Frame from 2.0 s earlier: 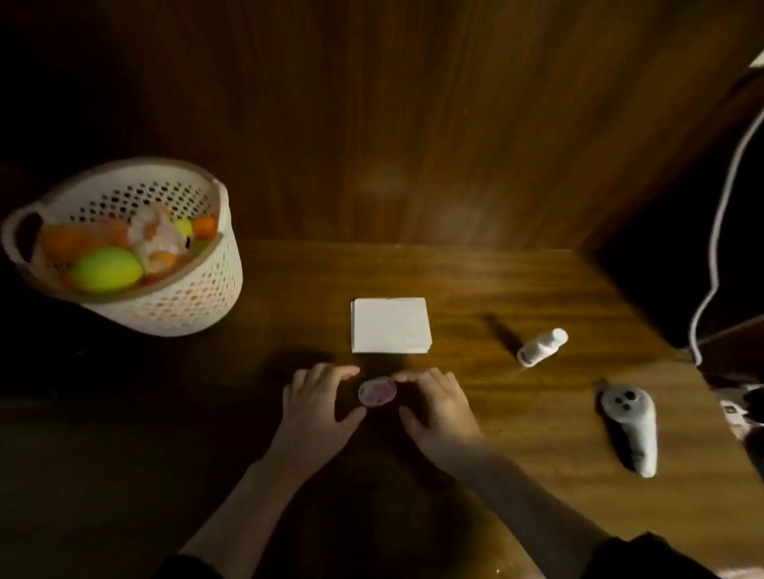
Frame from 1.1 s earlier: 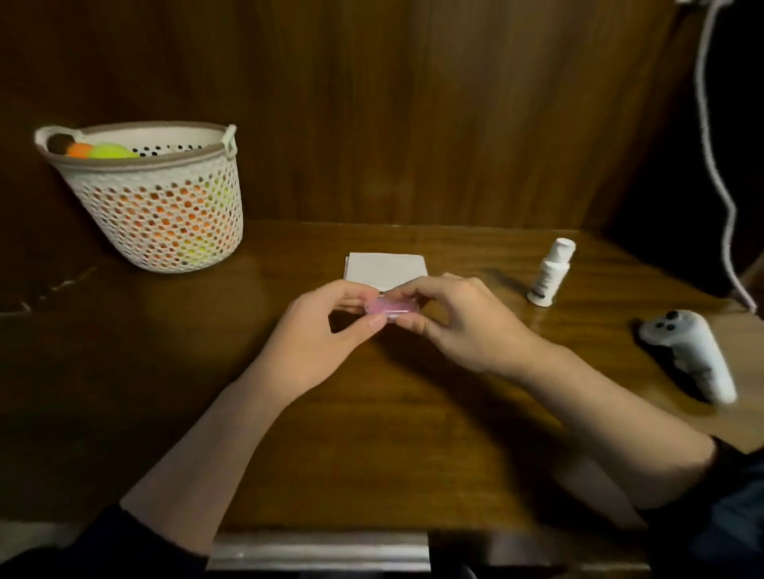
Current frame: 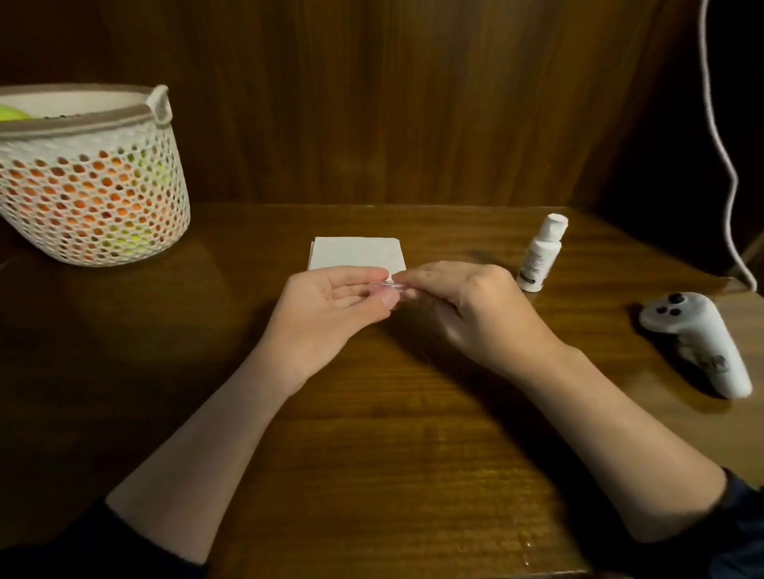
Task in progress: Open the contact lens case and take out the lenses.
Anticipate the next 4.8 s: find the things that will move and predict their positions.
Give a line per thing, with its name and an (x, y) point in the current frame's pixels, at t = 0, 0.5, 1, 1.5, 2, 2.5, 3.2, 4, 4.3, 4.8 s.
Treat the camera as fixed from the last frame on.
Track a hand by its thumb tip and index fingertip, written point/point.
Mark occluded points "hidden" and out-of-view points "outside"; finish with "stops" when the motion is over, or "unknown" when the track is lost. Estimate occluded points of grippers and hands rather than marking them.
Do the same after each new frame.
clear oval hinged plastic box: (387, 288) (386, 293) (387, 294) (410, 307) (403, 300) (406, 306) (398, 309) (381, 294) (377, 291) (400, 298)
clear two-well contact lens case: hidden hidden hidden (410, 311) (402, 305) (405, 314) (398, 317) (433, 285) (429, 322) (424, 327)
pink round screw cap: hidden hidden hidden (423, 310) (413, 304) (417, 312) (410, 316) (441, 287) (439, 320) (440, 322)
pink round screw cap: hidden hidden hidden (396, 307) (390, 303) (392, 312) (385, 315) (421, 278) (418, 320) (415, 326)
left hand: (386, 300)/(382, 274) (385, 304)/(382, 283) (387, 309)/(391, 291) (401, 324)/(394, 275) (399, 324)/(384, 267) (398, 333)/(391, 272) (395, 337)/(384, 275) (381, 321)/(357, 253) (380, 309)/(358, 244) (393, 319)/(386, 279)
right hand: (412, 298)/(392, 279) (424, 305)/(400, 292) (427, 303)/(403, 291) (435, 274)/(416, 266) (424, 294)/(415, 274) (443, 266)/(437, 262) (403, 332)/(412, 308) (439, 277)/(438, 277) (432, 306)/(431, 315) (415, 317)/(417, 259)

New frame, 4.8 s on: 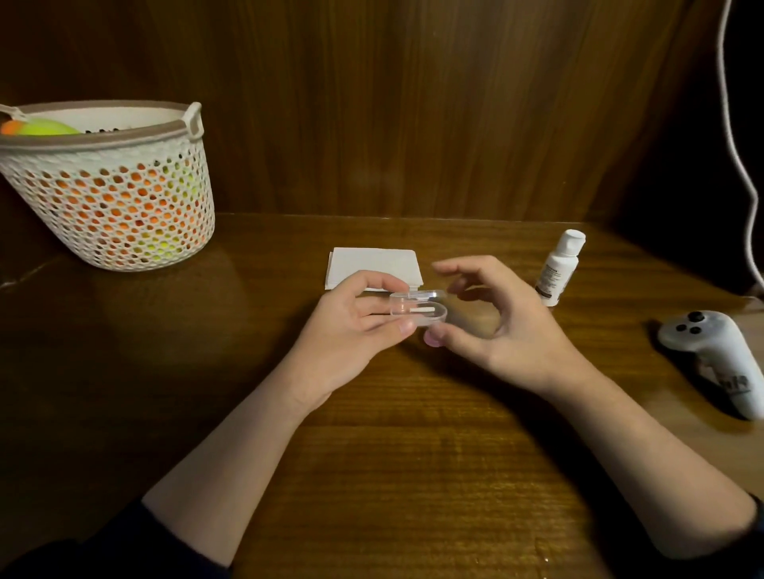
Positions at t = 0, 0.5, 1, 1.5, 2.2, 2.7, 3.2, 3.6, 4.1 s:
clear oval hinged plastic box: (419, 309) (420, 314) (393, 302) (336, 310) (288, 324) stops
clear two-well contact lens case: (439, 339) (439, 339) (439, 339) (405, 335) (415, 339) (417, 348) stops
pink round screw cap: (457, 334) (458, 336) (458, 337) hidden hidden (426, 346) stops
pink round screw cap: (431, 338) (431, 338) (431, 338) (395, 335) (407, 337) (406, 345) stops
left hand: (411, 329)/(406, 290) (418, 331)/(411, 302) (398, 310)/(385, 273) (341, 318)/(334, 280) (409, 343)/(413, 304) (413, 341)/(416, 325) (417, 341)/(421, 333) (409, 345)/(420, 336) (410, 349)/(420, 336)
right hand: (433, 328)/(436, 272) (427, 328)/(427, 302) (412, 344)/(417, 293) (388, 348)/(389, 329) (410, 357)/(411, 330) (427, 349)/(425, 329) (418, 362)/(424, 346) (416, 360)/(424, 350) (422, 364)/(412, 329)

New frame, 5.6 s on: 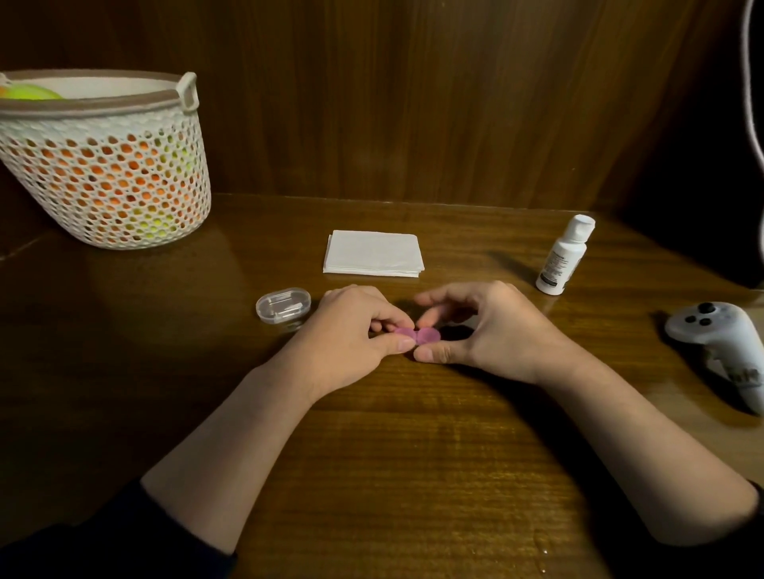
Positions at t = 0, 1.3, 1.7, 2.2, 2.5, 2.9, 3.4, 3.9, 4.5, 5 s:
pink round screw cap: (427, 335) (428, 335) (432, 325) (460, 317) stops
pink round screw cap: (405, 333) (404, 333) (404, 334) (407, 334) (408, 336) (412, 331) (418, 331) (422, 338) stops
left hand: (413, 336)/(422, 326) (414, 337)/(420, 325) (413, 338)/(420, 325) (413, 328)/(422, 314) (403, 309)/(378, 329) (407, 321)/(396, 333) (431, 345)/(407, 323) (414, 334)/(404, 324) (408, 339)/(409, 331) (406, 341)/(410, 331)
right hand: (416, 358)/(410, 297) (417, 356)/(411, 303) (425, 339)/(415, 310) (451, 309)/(453, 314) (446, 309)/(440, 308) (442, 336)/(424, 331) (434, 345)/(409, 315) (414, 351)/(417, 332) (410, 349)/(427, 339) (410, 348)/(426, 339)

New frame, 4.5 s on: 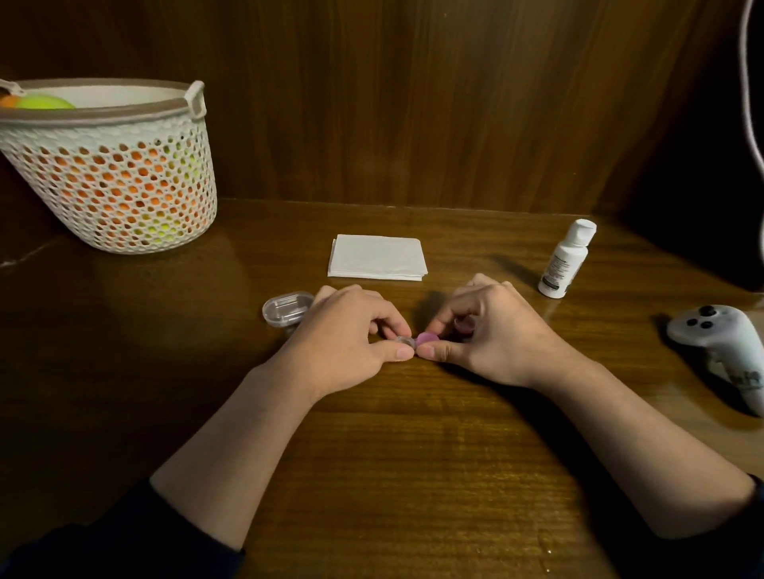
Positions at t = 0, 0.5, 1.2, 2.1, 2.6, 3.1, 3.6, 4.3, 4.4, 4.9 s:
right hand: (415, 351)/(431, 342) (415, 351)/(430, 342) (417, 354)/(425, 341) (418, 355)/(413, 337) (421, 356)/(415, 340) (424, 362)/(409, 291) (419, 353)/(408, 299) (414, 353)/(407, 304) stops

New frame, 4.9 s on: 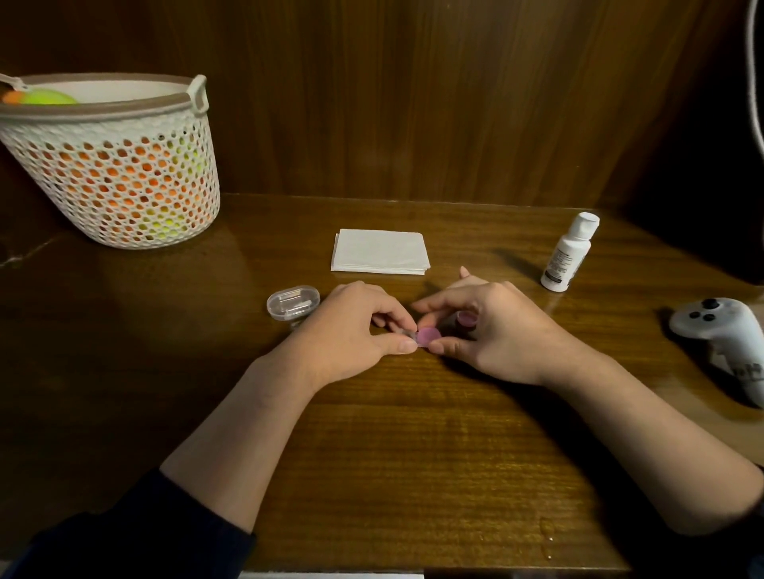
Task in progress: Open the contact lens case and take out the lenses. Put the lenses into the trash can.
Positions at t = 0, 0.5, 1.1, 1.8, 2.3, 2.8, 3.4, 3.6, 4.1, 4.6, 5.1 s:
clear two-well contact lens case: (415, 338) (416, 338) (417, 338) (419, 338) (422, 340) (413, 338) (174, 471) outside hidden outside hidden
pink round screw cap: (427, 337) (428, 334) (429, 335) (445, 302) (491, 331) stops
left hand: (415, 342)/(421, 328) (413, 340)/(420, 329) (415, 341)/(420, 329) (413, 341)/(420, 329) (423, 346)/(421, 336) (413, 344)/(411, 332) (175, 499)/(185, 454) outside unknown
right hand: (425, 344)/(410, 300) (419, 344)/(416, 292) (422, 356)/(411, 306) (440, 316)/(429, 293) (486, 322)/(492, 324) (448, 363)/(444, 316) (186, 517)/(179, 454) outside unknown

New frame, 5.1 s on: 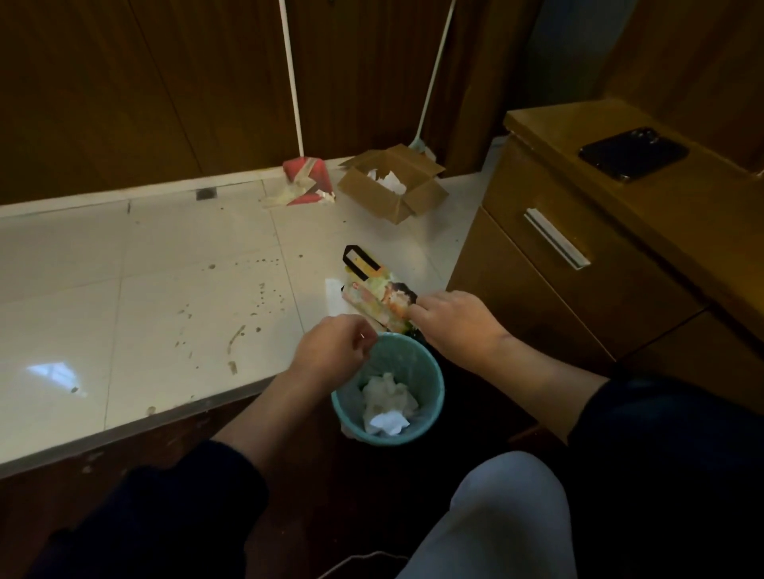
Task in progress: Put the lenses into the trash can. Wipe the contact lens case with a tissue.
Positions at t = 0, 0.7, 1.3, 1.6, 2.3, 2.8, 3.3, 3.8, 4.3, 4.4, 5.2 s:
clear two-well contact lens case: hidden hidden (522, 275) outside hidden outside outside stops
left hand: (365, 343)/(375, 341) (368, 338)/(369, 340) (472, 280)/(462, 299) outside unknown
right hand: (420, 330)/(398, 306) (412, 325)/(402, 310) (520, 285)/(529, 271) outside unknown

